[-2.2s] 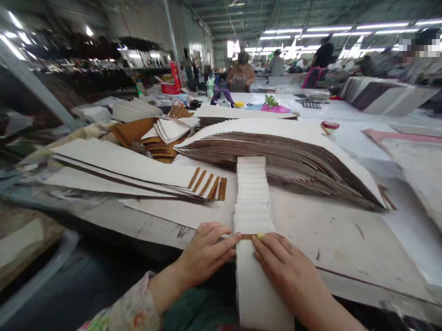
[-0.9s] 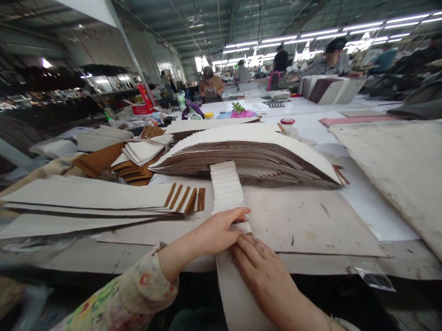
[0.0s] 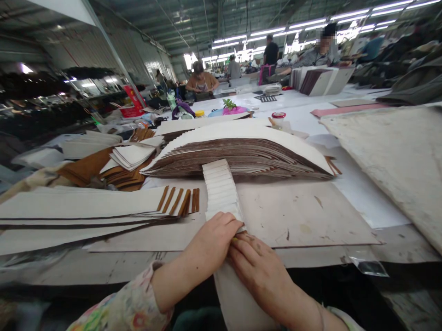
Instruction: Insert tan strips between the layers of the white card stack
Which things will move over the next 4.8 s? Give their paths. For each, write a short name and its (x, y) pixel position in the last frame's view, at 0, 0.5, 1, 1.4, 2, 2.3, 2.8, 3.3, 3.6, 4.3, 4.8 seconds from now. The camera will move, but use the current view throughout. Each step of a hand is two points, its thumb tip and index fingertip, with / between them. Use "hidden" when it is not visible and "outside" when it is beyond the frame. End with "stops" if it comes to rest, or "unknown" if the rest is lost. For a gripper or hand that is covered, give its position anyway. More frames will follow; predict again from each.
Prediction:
left hand: (235, 232)/(243, 231) (228, 234)/(237, 233) (215, 238)/(221, 235) (217, 238)/(224, 238) (209, 243)/(216, 241) (201, 253)/(215, 240) (185, 227)/(189, 220) (195, 217)/(202, 211) (200, 223)/(204, 211) (211, 228)/(210, 229) (226, 227)/(239, 217)
right hand: (236, 260)/(225, 246) (232, 252)/(228, 254) (230, 242)/(223, 231) (228, 243)/(224, 239) (229, 244)/(216, 243) (231, 245)/(219, 241) (226, 248)/(223, 239) (229, 250)/(223, 238) stops

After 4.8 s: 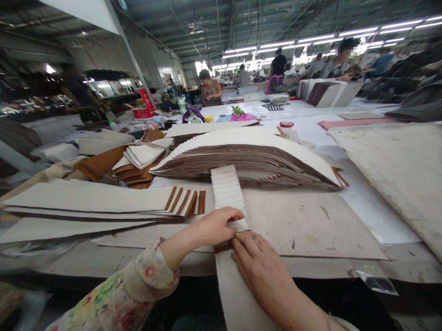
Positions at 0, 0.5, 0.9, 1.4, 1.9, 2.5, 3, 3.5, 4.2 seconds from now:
left hand: (233, 230)/(245, 221) (237, 230)/(245, 230) (239, 234)/(246, 231) (231, 230)/(238, 233) (223, 233)/(228, 232) (214, 238)/(217, 233) (214, 239)/(220, 237) (196, 237)/(204, 230) (215, 219)/(215, 222)
right hand: (237, 254)/(230, 240) (237, 254)/(230, 241) (236, 253)/(230, 240) (240, 241)/(235, 240) (236, 239)/(227, 231) (233, 239)/(224, 234) (238, 240)/(222, 238) (239, 240)/(223, 237) (225, 249)/(222, 237)

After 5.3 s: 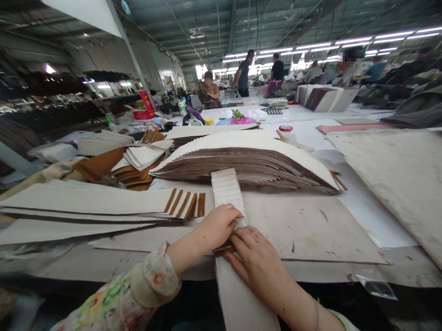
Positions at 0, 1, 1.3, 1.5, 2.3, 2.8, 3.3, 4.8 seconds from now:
left hand: (234, 221)/(243, 221) (224, 229)/(226, 224) (226, 228)/(227, 229) (220, 231)/(223, 226) (210, 238)/(218, 236) (209, 220)/(212, 222) (213, 217)/(212, 220) (218, 221)/(213, 223)
right hand: (229, 253)/(226, 241) (235, 231)/(228, 219) (231, 230)/(229, 233) (227, 233)/(229, 230) (221, 236)/(220, 234) (221, 240)/(220, 236) (223, 240)/(221, 235) (224, 239)/(222, 237)

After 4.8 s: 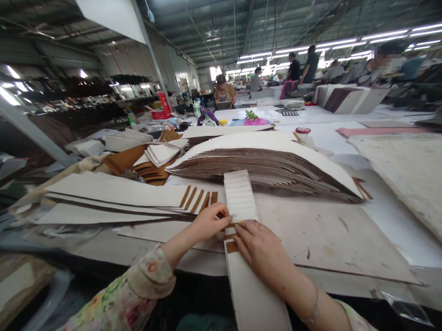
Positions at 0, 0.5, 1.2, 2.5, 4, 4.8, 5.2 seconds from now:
left hand: (231, 219)/(226, 221) (243, 220)/(251, 208) (251, 219)/(255, 222) (239, 228)/(245, 222) (233, 232)/(233, 224) (224, 230)/(229, 230) (238, 260)/(224, 224)
right hand: (237, 237)/(234, 235) (239, 239)/(235, 235) (239, 240)/(236, 240) (246, 229)/(245, 213) (239, 231)/(234, 226) (239, 228)/(243, 234) (249, 218)/(245, 219)

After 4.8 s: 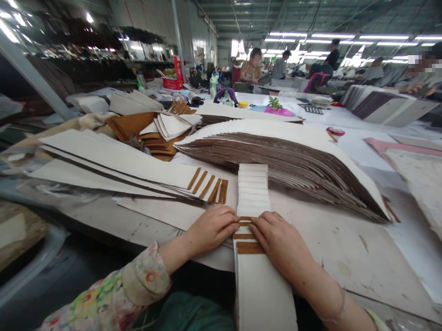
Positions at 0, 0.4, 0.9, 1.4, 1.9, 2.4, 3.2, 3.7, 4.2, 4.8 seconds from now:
bunch of white strips with folded tan ends: (260, 278) (262, 283) (265, 283) (266, 285) (266, 286) (265, 292) (204, 316) (160, 212) (136, 157) (130, 157)
left hand: (236, 225)/(240, 225) (247, 260)/(235, 217) (246, 259)/(240, 223) (247, 261)/(241, 222) (247, 263)/(237, 222) (246, 264)/(238, 219) (185, 278)/(189, 248) unknown
right hand: (253, 226)/(254, 232) (268, 219)/(261, 218) (273, 208)/(277, 228) (269, 218)/(278, 232) (264, 219)/(274, 232) (241, 219)/(246, 227) (268, 212)/(253, 229) (263, 218)/(251, 230) (257, 223)/(252, 233) (268, 225)/(257, 218)

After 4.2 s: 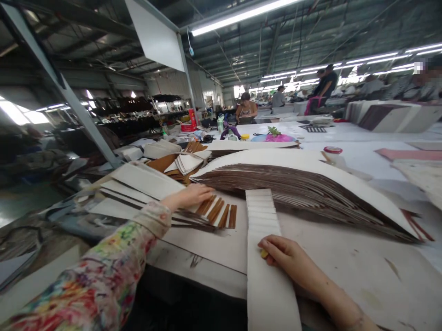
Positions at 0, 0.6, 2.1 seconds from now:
staggered stack of plain white strips: (268, 257) (268, 257) (274, 272)
left hand: (212, 187)/(211, 186) (251, 216)/(262, 213) (290, 287)/(303, 290)
right hand: (262, 242)/(261, 253) (272, 243)/(263, 238) (358, 283)/(354, 305)

